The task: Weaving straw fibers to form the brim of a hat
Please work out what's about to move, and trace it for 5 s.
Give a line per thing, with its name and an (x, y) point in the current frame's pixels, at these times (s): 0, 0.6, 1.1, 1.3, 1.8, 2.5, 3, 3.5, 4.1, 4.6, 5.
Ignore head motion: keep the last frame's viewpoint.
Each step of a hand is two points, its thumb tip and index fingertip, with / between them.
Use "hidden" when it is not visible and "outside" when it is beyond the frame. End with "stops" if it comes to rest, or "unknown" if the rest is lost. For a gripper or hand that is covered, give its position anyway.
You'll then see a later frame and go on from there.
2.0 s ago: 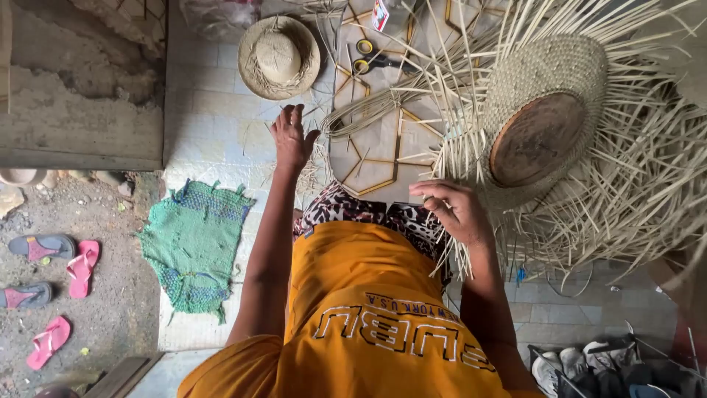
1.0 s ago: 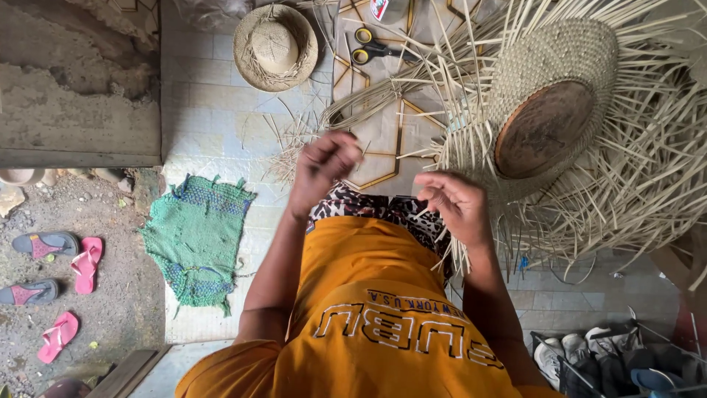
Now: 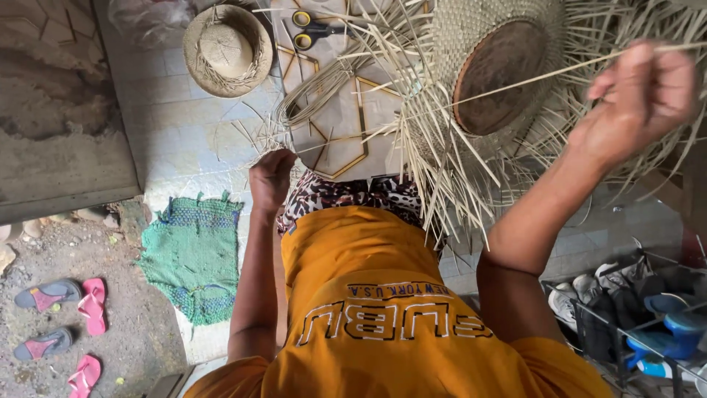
unfinished straw hat on a wooden mold: (495, 64) (488, 57) (490, 54) (491, 53) (489, 54) (492, 54) (496, 52) stops
long single straw strand: (486, 94) (451, 80) (478, 88) (487, 91) (472, 100) (502, 37) (491, 31) (485, 31) hidden hidden hidden
left hand: (291, 155)/(297, 162) (405, 114)/(412, 105) (358, 113)/(365, 111) (324, 113)/(334, 116) (401, 101)/(384, 120) (398, 95)/(403, 105) (395, 98)/(404, 109) (403, 94)/(402, 108) (403, 98)/(402, 105) (391, 95)/(394, 97) (401, 99)/(403, 87)
right hand: (638, 49)/(641, 57) (411, 96)/(406, 104) (433, 86)/(443, 79) (432, 83)/(445, 77) (422, 80)/(436, 78) (583, 11)/(575, 8) (456, 69)/(474, 60) (404, 101)/(403, 77) (402, 84)/(407, 83) (401, 85)/(407, 81) (404, 81)/(412, 79)

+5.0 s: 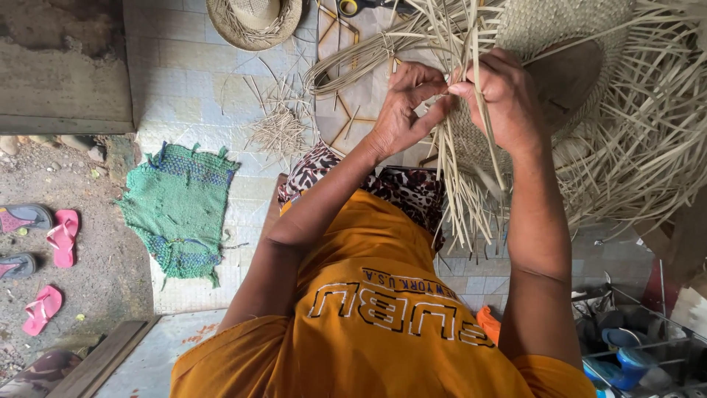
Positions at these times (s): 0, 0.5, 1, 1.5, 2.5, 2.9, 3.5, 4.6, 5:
left hand: (449, 100)/(453, 88) (450, 95)/(455, 106) (456, 90)/(457, 93) (456, 95)/(450, 113) (468, 92)/(464, 107) (478, 89)/(462, 103) (483, 87)/(473, 104) (501, 68)/(471, 98) (504, 77)/(476, 99)
right hand: (454, 82)/(463, 81) (454, 100)/(457, 93) (460, 96)/(464, 91) (462, 88)/(472, 86) (475, 79)/(482, 74) (484, 73)/(485, 71) (487, 70)/(490, 62) (486, 97)/(500, 105) (491, 108)/(496, 105)

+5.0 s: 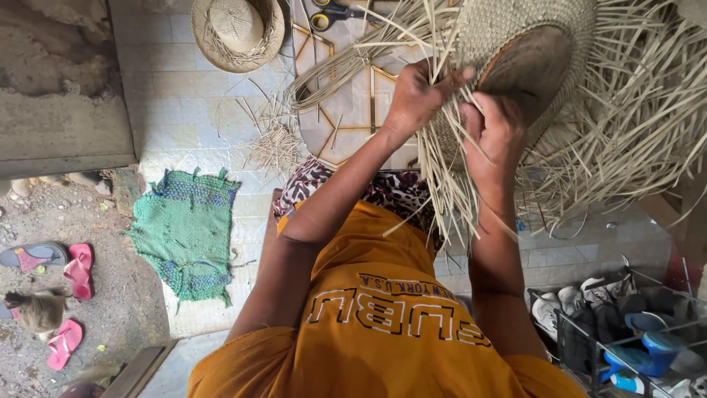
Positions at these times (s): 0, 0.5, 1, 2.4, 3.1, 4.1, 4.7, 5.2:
unfinished straw hat on a wooden mold: (519, 64) (519, 69) (518, 71) (514, 43) (513, 49) stops
left hand: (471, 73)/(447, 97) (468, 73)/(436, 98) (466, 72)/(453, 94) (460, 72)/(447, 79) (417, 95)/(418, 96) (415, 87)/(414, 101) (414, 87)/(411, 97) (416, 84)/(422, 98)
right hand: (464, 104)/(470, 101) (505, 191)/(504, 189) (517, 202)/(519, 200) (435, 87)/(421, 87) (420, 92)/(414, 79) (448, 71)/(459, 80) (440, 81)/(450, 77) (423, 76)/(429, 74)

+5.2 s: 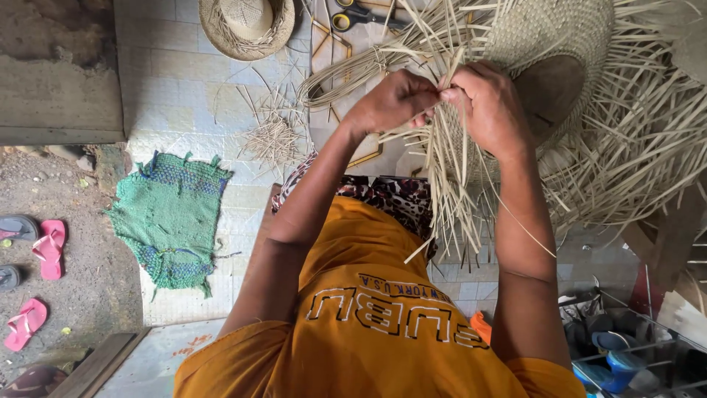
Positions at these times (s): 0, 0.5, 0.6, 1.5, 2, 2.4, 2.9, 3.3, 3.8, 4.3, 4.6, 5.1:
left hand: (438, 99)/(441, 113) (436, 103)/(441, 107) (438, 101)/(444, 106) (438, 107)/(446, 106) (447, 108)/(446, 112) (452, 98)/(434, 114) (455, 96)/(437, 113) (466, 97)/(453, 111) (463, 94)/(447, 110) (474, 109)/(470, 113) (483, 104)/(472, 95) (482, 102)/(478, 85)
right hand: (444, 92)/(450, 91) (444, 91)/(457, 98) (443, 90)/(455, 96) (448, 106)/(448, 106) (456, 99)/(454, 104) (462, 103)/(461, 96) (468, 110)/(474, 106) (461, 124)/(462, 115) (477, 221)/(479, 214) (457, 142)/(475, 113) (499, 111)/(490, 99) (481, 94)/(483, 91)

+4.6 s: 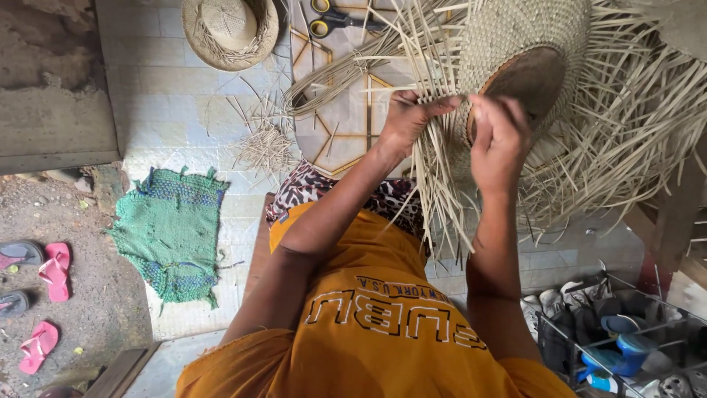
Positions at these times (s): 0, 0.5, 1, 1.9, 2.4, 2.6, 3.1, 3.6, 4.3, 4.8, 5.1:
unfinished straw hat on a wooden mold: (516, 75) (517, 77) (525, 84) (536, 87) (541, 93) (538, 93) (537, 93) (541, 90) (540, 96) (541, 93) (535, 94)
left hand: (465, 104)/(453, 95) (463, 102)/(457, 86) (440, 85)/(404, 98) (432, 102)/(430, 114) (442, 104)/(445, 112) (435, 104)/(444, 102) (437, 107)/(450, 92) (440, 107)/(446, 110) (442, 106)/(446, 107) (451, 95)/(434, 115) (448, 101)/(448, 105)
right hand: (481, 110)/(470, 99) (461, 94)/(462, 91) (398, 129)/(390, 136) (463, 114)/(468, 87) (440, 95)/(443, 88) (442, 90)/(448, 92) (447, 92)/(450, 98) (455, 90)/(441, 98) (453, 95)/(454, 100) (458, 118)/(454, 109) (446, 104)/(457, 102)

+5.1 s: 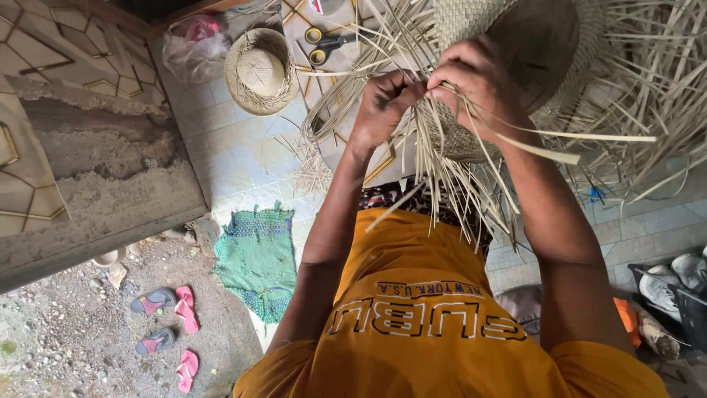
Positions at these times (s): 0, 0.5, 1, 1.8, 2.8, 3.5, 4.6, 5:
left hand: (426, 88)/(427, 92) (429, 88)/(418, 103) (436, 84)/(417, 110) (428, 78)/(431, 95) (446, 78)/(447, 91) (447, 78)/(447, 72) (453, 75)/(446, 81) (450, 78)/(445, 78)
right hand: (427, 91)/(436, 85) (425, 83)/(429, 65) (428, 65)/(432, 73) (439, 83)/(442, 75) (456, 59)/(457, 64) (449, 64)/(440, 40) (445, 66)/(454, 58) (454, 45)/(451, 42)

